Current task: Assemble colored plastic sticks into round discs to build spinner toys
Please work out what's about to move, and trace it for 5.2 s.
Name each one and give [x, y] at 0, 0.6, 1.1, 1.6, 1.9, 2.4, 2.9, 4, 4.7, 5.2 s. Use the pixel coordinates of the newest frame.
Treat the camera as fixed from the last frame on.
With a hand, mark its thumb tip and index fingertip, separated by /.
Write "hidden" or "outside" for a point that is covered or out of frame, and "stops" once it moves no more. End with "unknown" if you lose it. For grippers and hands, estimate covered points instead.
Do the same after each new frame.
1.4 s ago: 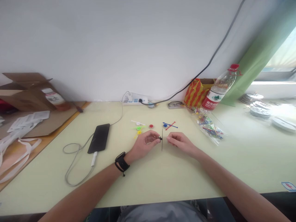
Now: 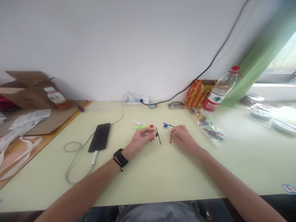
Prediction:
black spinner toy: [158, 134] [155, 139] [149, 137] [142, 134] [138, 132] stops
red plastic stick: [171, 138] [170, 138] [171, 133] [172, 134] [181, 129] [167, 135] [162, 142] stops
red round disc: [152, 126] [152, 126] [152, 126] [152, 126] [151, 126] [159, 143] [158, 143] [161, 146] [161, 144] [161, 143]
left hand: [156, 134]/[156, 132] [155, 141]/[156, 136] [152, 137]/[153, 138] [150, 136]/[151, 136] [153, 139]/[154, 127] [156, 142]/[159, 143] [162, 147]/[163, 138] [161, 147]/[165, 148] [162, 149]/[163, 147] [157, 139]/[159, 133]
right hand: [174, 135]/[171, 135] [173, 138]/[170, 139] [175, 135]/[171, 134] [173, 134]/[170, 135] [178, 129]/[176, 129] [174, 138]/[171, 137] [168, 143]/[166, 144] [162, 142]/[165, 142] [166, 142]/[165, 143] [170, 144]/[183, 156]

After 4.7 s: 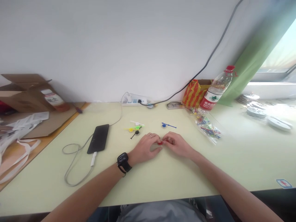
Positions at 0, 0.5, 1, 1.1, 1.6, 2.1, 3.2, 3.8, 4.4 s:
red plastic stick: [160, 142] [160, 142] [160, 142] [160, 142] [160, 142] [162, 138] [144, 129] stops
red round disc: [160, 143] [160, 142] [160, 142] [160, 142] [160, 142] [162, 139] [143, 130] stops
blue plastic stick: [169, 125] [169, 125] [169, 125] [169, 124] [172, 130] [177, 129] [173, 128] [172, 130] [163, 138]
blue round disc: [164, 126] [164, 126] [164, 126] [164, 126] [164, 126] [164, 126] [164, 126] [164, 126] [157, 136]
left hand: [161, 148]/[162, 146] [156, 138]/[157, 132] [155, 136]/[157, 132] [154, 135]/[157, 132] [154, 136]/[157, 132] [161, 148]/[163, 147] [158, 146]/[163, 141] [159, 146]/[159, 136] [158, 143]/[160, 135]
right hand: [164, 142]/[164, 142] [168, 143]/[182, 155] [174, 133]/[172, 126] [174, 134]/[172, 127] [176, 133]/[173, 134] [177, 131]/[172, 128] [176, 132]/[171, 130] [174, 133]/[171, 134] [169, 143]/[168, 147]

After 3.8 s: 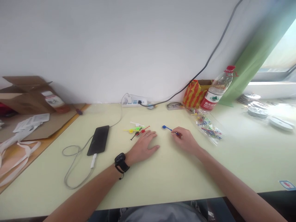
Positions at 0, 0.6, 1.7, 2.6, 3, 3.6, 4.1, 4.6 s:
blue plastic stick: [172, 131] [163, 139] [156, 145] [157, 144] [157, 144] [156, 148] [161, 148] [162, 144]
blue round disc: [164, 127] [157, 137] [159, 145] [159, 144] [159, 145] [159, 149] [161, 146] [161, 143]
left hand: [159, 147]/[159, 137] [158, 145]/[160, 136] [161, 148]/[164, 148] [160, 149]/[165, 145] [160, 149]/[164, 145] [161, 151]/[160, 151] [162, 149]/[164, 147] [161, 145]/[161, 143]
right hand: [174, 134]/[171, 135] [169, 145]/[168, 148] [164, 147]/[165, 147] [163, 149]/[164, 149] [163, 148]/[164, 148] [163, 150]/[164, 149] [164, 143]/[164, 141] [167, 139]/[163, 130]

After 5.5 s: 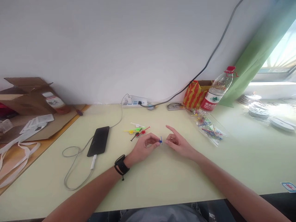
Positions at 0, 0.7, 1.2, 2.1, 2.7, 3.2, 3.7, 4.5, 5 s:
black spinner toy: [137, 135] [137, 135] [141, 139] [148, 145] [150, 144] [149, 142] [148, 139] stops
red plastic stick: [144, 131] [144, 131] [147, 136] [153, 144] [155, 144] [156, 142] stops
red round disc: [143, 132] [143, 132] [143, 132] [153, 145] [155, 144] [156, 142] stops
blue plastic stick: [161, 142] [162, 146] [160, 144] [159, 140] [163, 143] [164, 143] [164, 142] [165, 142] [167, 141]
blue round disc: [160, 141] [161, 143] [161, 143] [160, 140] [164, 143] [164, 143] [165, 142] stops
yellow spinner toy: [131, 132] [131, 132] [138, 136] [152, 142] [153, 140] [153, 139] [157, 138] stops
green spinner toy: [138, 130] [138, 130] [144, 133] [154, 139] [158, 140] [160, 140] [161, 138] [161, 138] [160, 135]
white spinner toy: [137, 126] [137, 126] [144, 129] [158, 136] [160, 135] [162, 135] stops
left hand: [160, 145]/[160, 142] [162, 147]/[162, 144] [152, 136]/[151, 128] [158, 150]/[160, 135] [158, 146]/[159, 134] [157, 146]/[158, 138] [153, 140]/[156, 138] [153, 141]/[157, 135] [153, 141]/[157, 135]
right hand: [165, 141]/[165, 129] [163, 143]/[162, 142] [164, 141]/[163, 141] [164, 142]/[162, 138] [164, 147]/[159, 139] [167, 142]/[164, 142] [167, 143]/[163, 140] [169, 140]/[167, 139] [168, 140]/[164, 135]

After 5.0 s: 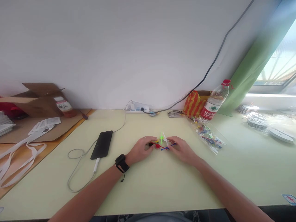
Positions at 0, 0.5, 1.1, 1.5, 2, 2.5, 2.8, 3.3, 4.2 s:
green spinner toy: [161, 140] [160, 139] [163, 146] [163, 145] stops
white spinner toy: [166, 140] [164, 138] [162, 151] [163, 149] stops
small clear plastic bag: hidden hidden hidden hidden hidden hidden [162, 110] [158, 110] [163, 119]
left hand: [155, 146]/[159, 140] [161, 155]/[163, 141] [160, 152]/[162, 146] [159, 151]/[161, 145] [158, 149]/[160, 138] [155, 117]/[154, 112] [156, 113]/[156, 110] [153, 105]/[150, 101] [159, 119]/[158, 112]
right hand: [169, 146]/[166, 140] [164, 154]/[160, 145] [165, 153]/[164, 146] [165, 150]/[166, 144] [168, 150]/[166, 141] [175, 109]/[170, 106] [175, 110]/[172, 108] [164, 105]/[163, 100] [160, 111]/[161, 114]

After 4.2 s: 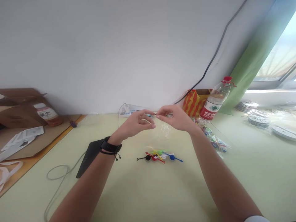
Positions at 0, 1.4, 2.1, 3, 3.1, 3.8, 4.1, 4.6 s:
small clear plastic bag: [161, 125] [155, 125] [153, 117] [149, 117] [150, 117] [150, 117] [153, 117] [162, 122]
left hand: [156, 126]/[155, 116] [151, 118]/[150, 120] [141, 108]/[139, 115] unknown
right hand: [158, 117]/[158, 119] [162, 129]/[162, 130] [165, 109]/[169, 113] [159, 112]/[159, 116] [158, 113]/[160, 116] [163, 112]/[155, 115] [166, 118]/[154, 118] [181, 126]/[147, 122]

